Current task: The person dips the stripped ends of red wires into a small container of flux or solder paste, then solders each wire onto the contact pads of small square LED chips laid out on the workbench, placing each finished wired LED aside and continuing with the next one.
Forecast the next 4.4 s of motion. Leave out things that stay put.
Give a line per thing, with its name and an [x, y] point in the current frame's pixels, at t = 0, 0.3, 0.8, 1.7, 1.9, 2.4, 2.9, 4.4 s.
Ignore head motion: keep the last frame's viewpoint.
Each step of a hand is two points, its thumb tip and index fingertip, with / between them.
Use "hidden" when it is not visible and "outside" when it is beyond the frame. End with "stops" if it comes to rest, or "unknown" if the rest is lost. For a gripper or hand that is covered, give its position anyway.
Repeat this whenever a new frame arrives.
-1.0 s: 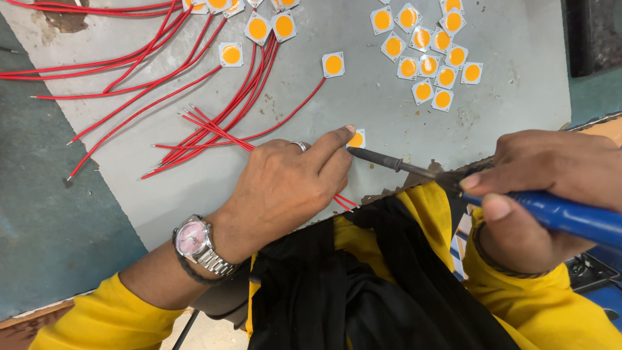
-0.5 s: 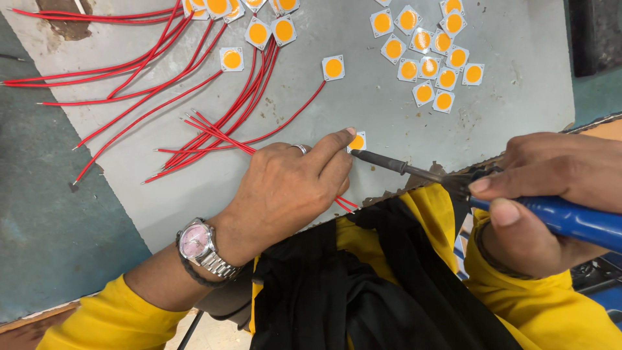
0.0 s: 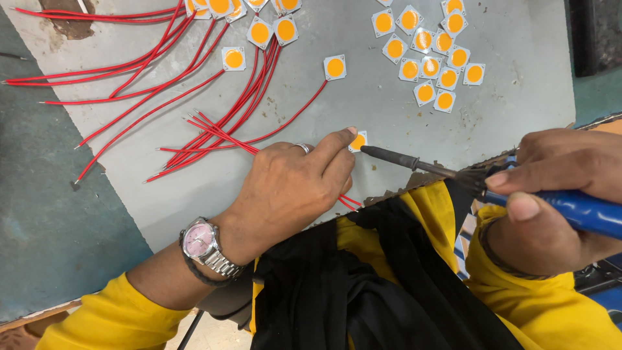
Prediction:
blue soldering iron: [520, 197] [515, 196] [470, 68] [395, 99] [396, 103] [479, 122] [517, 177] [475, 57]
bunch of red wires: [255, 152] [255, 152] [225, 154] [233, 142] [242, 140] [249, 141] [248, 142] [220, 146]
square LED chip with red wire: [358, 142] [359, 142] [346, 61] [284, 19] stops
square LED chip: [395, 49] [395, 49] [395, 49] [365, 129] [363, 134] [363, 136] [361, 137] [320, 51]
left hand: [337, 168]/[334, 160] [339, 169]/[335, 159] [325, 133]/[321, 118] [335, 157]/[331, 149] [337, 159]/[330, 152] [336, 158]/[335, 145] [338, 161]/[337, 146] [321, 133]/[315, 110]
right hand: [524, 193]/[522, 185] [500, 175]/[500, 154] [457, 94]/[476, 76] [372, 139]/[386, 121] [369, 144]/[385, 123] [475, 148]/[495, 104] [537, 167]/[544, 145] [444, 95]/[462, 62]

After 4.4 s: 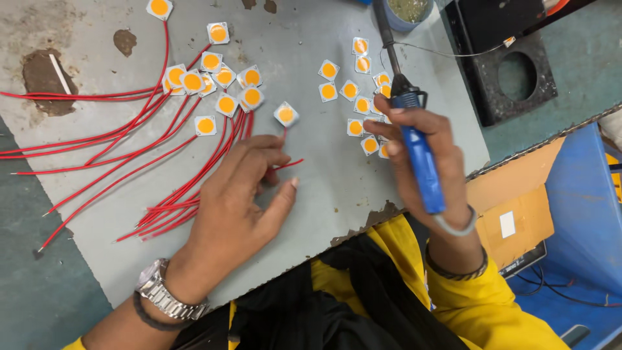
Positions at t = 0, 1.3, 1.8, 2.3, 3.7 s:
blue soldering iron: [410, 117] [356, 155] [465, 190] [453, 217] [449, 225]
bunch of red wires: [196, 203] [227, 191] [234, 198] [235, 201] [233, 203]
square LED chip: [356, 127] [326, 184] stops
left hand: [291, 184]/[284, 165] [313, 211]/[306, 199] [307, 211]/[302, 207] [306, 209]/[300, 208] [304, 212]/[297, 213]
right hand: [391, 146]/[401, 121] [341, 190]/[348, 171] [500, 211]/[489, 171] [471, 216]/[469, 206] [446, 214]/[449, 208]

